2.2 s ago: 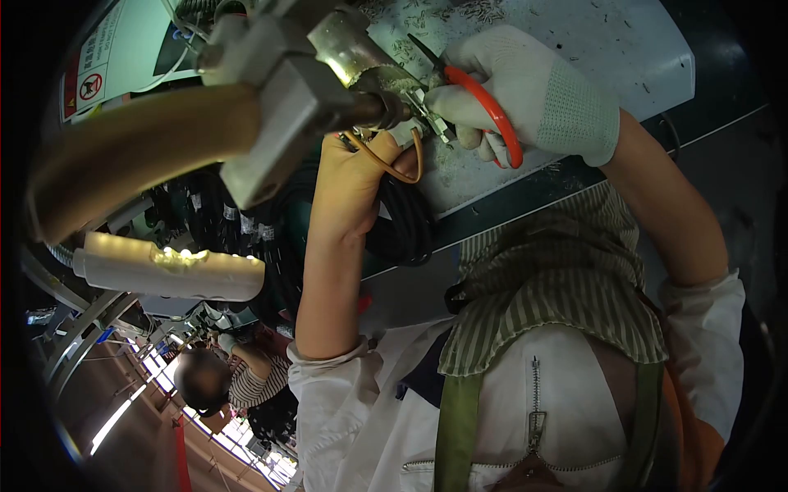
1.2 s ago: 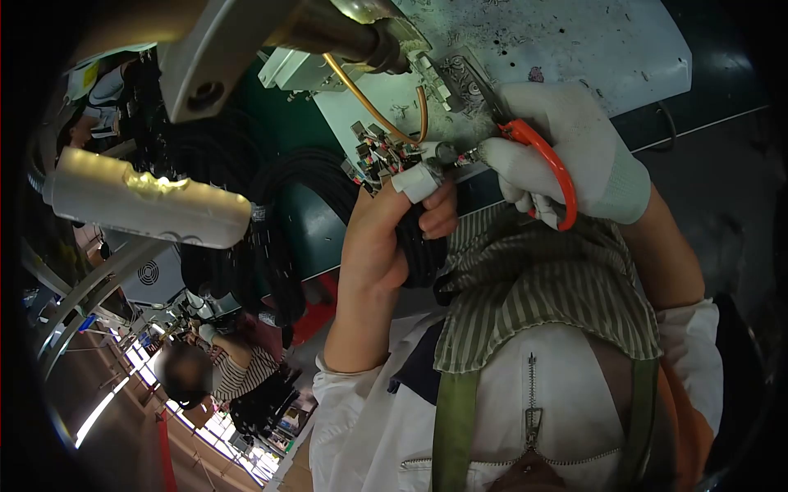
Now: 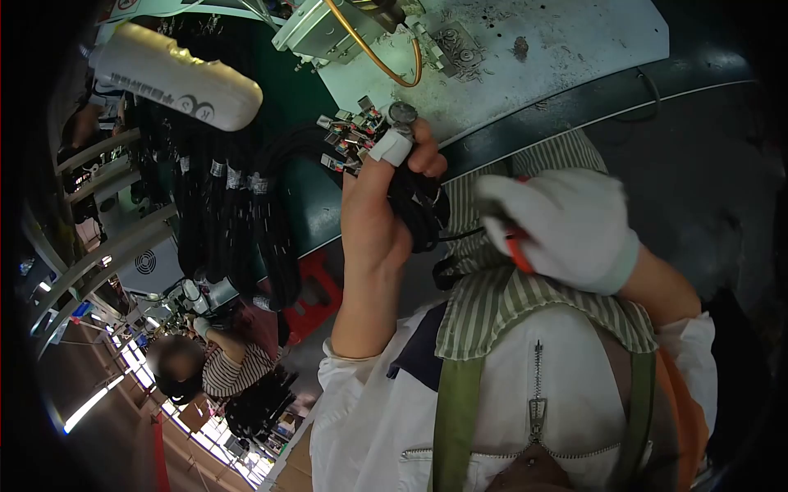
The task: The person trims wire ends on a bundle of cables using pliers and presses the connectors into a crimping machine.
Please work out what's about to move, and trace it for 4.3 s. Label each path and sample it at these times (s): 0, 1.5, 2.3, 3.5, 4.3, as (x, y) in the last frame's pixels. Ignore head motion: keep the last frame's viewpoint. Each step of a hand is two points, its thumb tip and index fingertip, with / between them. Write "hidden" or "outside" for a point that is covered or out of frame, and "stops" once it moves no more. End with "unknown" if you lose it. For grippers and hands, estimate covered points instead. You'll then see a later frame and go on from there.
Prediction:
red-handled pliers: (515, 242) (574, 189) (584, 162) (513, 215) (497, 204)
bundle of black cables with metal connectors: (373, 154) (439, 192) (387, 195) (391, 214) (394, 176)
left hand: (389, 142)/(405, 122) (488, 223)/(491, 172) (461, 171)/(439, 146) (459, 195)/(426, 165) (457, 186)/(437, 173)
right hand: (506, 207)/(499, 179) (551, 185)/(543, 216) (541, 158)/(542, 136) (503, 218)/(495, 183) (479, 193)/(487, 167)

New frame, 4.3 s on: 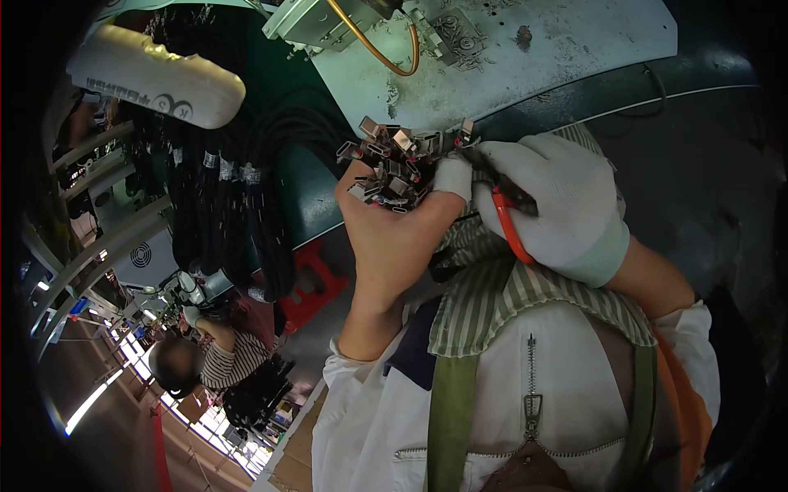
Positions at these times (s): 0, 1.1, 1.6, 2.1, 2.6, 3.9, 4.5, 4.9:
red-handled pliers: (502, 200) (477, 10) (474, 7) (471, 9) (470, 5) (582, 145) (597, 153) (529, 201)
bundle of black cables with metal connectors: (392, 169) (402, 116) (405, 116) (407, 120) (406, 116) (363, 145) (454, 181) (406, 172)
left hand: (459, 180)/(438, 166) (404, 41)/(396, 58) (408, 43)/(403, 64) (404, 45)/(397, 68) (409, 37)/(404, 48) (394, 130)/(417, 107) (510, 201)/(497, 160) (481, 180)/(453, 156)
right hand: (483, 188)/(493, 161) (440, 9)/(462, 28) (439, 12)/(462, 31) (439, 19)/(461, 38) (453, 19)/(473, 38) (553, 141)/(563, 134) (556, 167)/(559, 166) (531, 182)/(524, 148)

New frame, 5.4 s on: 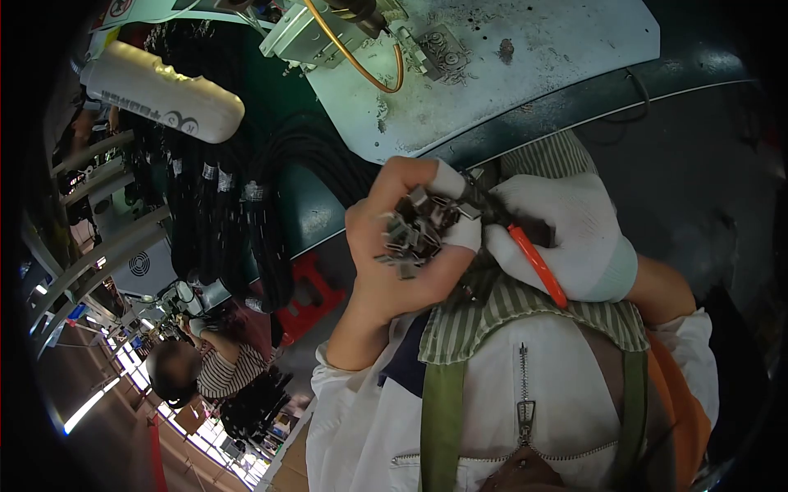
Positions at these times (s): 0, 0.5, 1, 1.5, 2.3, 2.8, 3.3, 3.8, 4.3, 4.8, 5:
red-handled pliers: (516, 234) (494, 210) (510, 213) (537, 223) (530, 224) (515, 205) (501, 204) (457, 29) (452, 24) stops
bundle of black cables with metal connectors: (416, 226) (392, 191) (391, 188) (417, 194) (415, 187) (410, 167) (385, 157) (384, 137) stops
left hand: (465, 211)/(443, 176) (454, 190)/(423, 173) (463, 187)/(439, 165) (482, 185)/(452, 151) (477, 188)/(447, 158) (473, 171)/(452, 154) (445, 159)/(429, 147) (393, 57)/(386, 72) (394, 53)/(384, 72) (392, 48)/(385, 57) (389, 57)/(386, 67)
right hand: (500, 233)/(502, 217) (495, 195)/(490, 165) (507, 200)/(501, 175) (514, 236)/(509, 207) (504, 227)/(508, 196) (496, 202)/(500, 175) (476, 199)/(491, 189) (429, 31)/(456, 51) (426, 33)/(451, 48) stops

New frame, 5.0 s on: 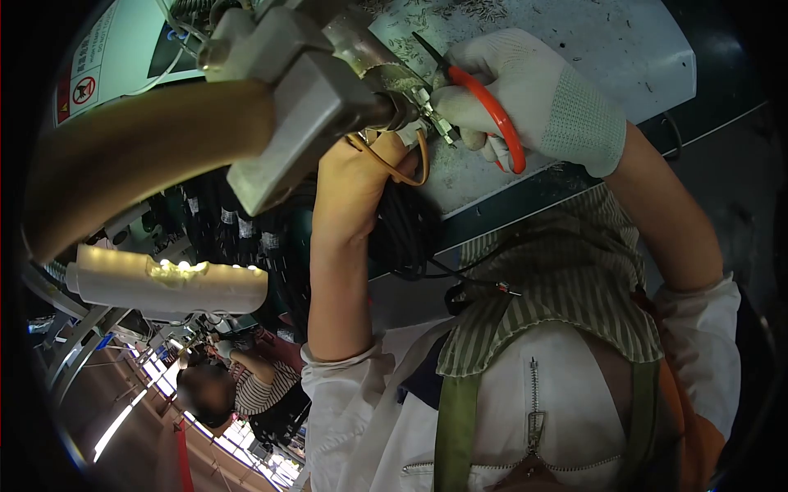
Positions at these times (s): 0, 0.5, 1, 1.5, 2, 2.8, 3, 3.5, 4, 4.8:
red-handled pliers: (470, 85) (530, 220) (582, 242) (540, 292) (551, 311) (542, 286) (536, 232) (479, 75) (475, 82) (482, 75)
bundle of black cables with metal connectors: (401, 221) (410, 253) (428, 295) (435, 293) (459, 317) (419, 244) (396, 218) (417, 217) (418, 218) (426, 220)
left hand: (402, 129)/(400, 138) (459, 262)/(451, 250) (490, 298)/(481, 264) (503, 272)/(470, 254) (511, 284)/(492, 269) (478, 256)/(471, 225) (424, 198)/(428, 183) (420, 112)/(409, 127) (418, 131)/(406, 129) (415, 119)/(401, 114)
right hand: (443, 108)/(466, 112) (498, 221)/(527, 202) (556, 266)/(553, 273) (548, 270)/(538, 241) (528, 312)/(533, 284) (522, 296)/(529, 279) (511, 235)/(525, 222) (451, 92)/(473, 97) (443, 97)/(470, 99) (456, 104)/(472, 100)

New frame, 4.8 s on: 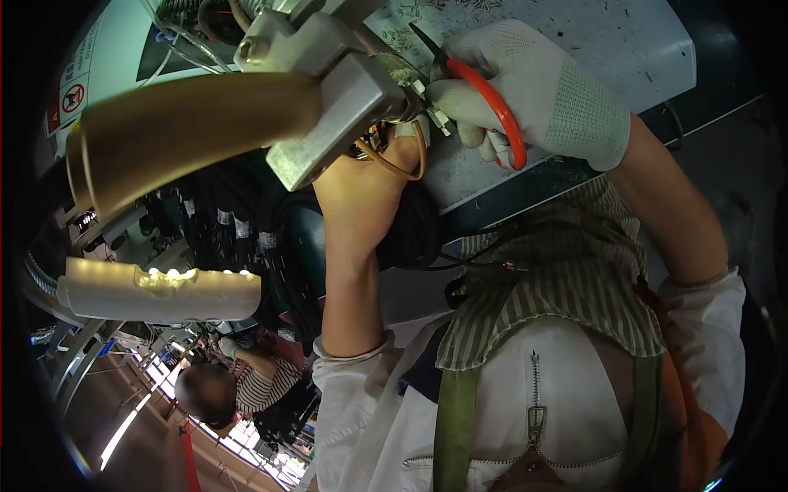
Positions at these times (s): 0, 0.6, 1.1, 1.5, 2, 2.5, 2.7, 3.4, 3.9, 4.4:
red-handled pliers: (469, 77) (561, 120) (525, 242) (555, 249) (544, 244) (513, 287) (522, 297) (520, 290) (523, 249) (507, 71)
bundle of black cables with metal connectors: (416, 224) (383, 224) (401, 270) (417, 266) (416, 300) (400, 296) (407, 318) (404, 283) (379, 216) (430, 220)
left hand: (402, 123)/(388, 119) (369, 174)/(381, 164) (462, 283)/(445, 243) (472, 266)/(438, 214) (473, 268)/(439, 260) (469, 261)/(422, 252) (467, 270)/(426, 260) (472, 268)/(440, 248) (424, 207)/(418, 210) (420, 125)/(405, 149)
right hand: (443, 108)/(460, 102) (531, 144)/(539, 135) (495, 261)/(515, 244) (524, 254)/(547, 231) (506, 259)/(511, 252) (510, 282)/(506, 248) (497, 321)/(502, 288) (505, 288)/(503, 265) (497, 251)/(509, 243) (451, 87)/(478, 102)

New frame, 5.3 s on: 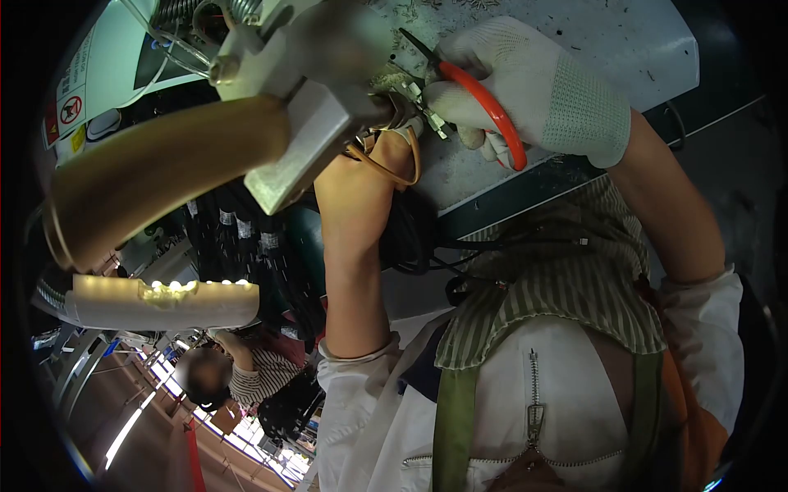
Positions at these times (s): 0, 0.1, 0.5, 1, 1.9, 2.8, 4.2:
red-handled pliers: (464, 81) (463, 83) (505, 181) (514, 223) (526, 261) (482, 281) (497, 113)
bundle of black cables with metal connectors: (409, 228) (411, 230) (382, 222) (378, 257) (394, 293) (373, 292) (389, 247)
left hand: (399, 129)/(396, 139) (397, 130)/(395, 146) (411, 216)/(419, 235) (426, 259)/(436, 267) (454, 276)/(426, 253) (434, 275)/(409, 244) (379, 148)/(377, 166)
right hand: (441, 111)/(459, 97) (438, 104)/(464, 103) (469, 203)/(506, 214) (484, 246)/(502, 249) (490, 255)/(494, 229) (473, 267)/(472, 244) (458, 123)/(474, 134)

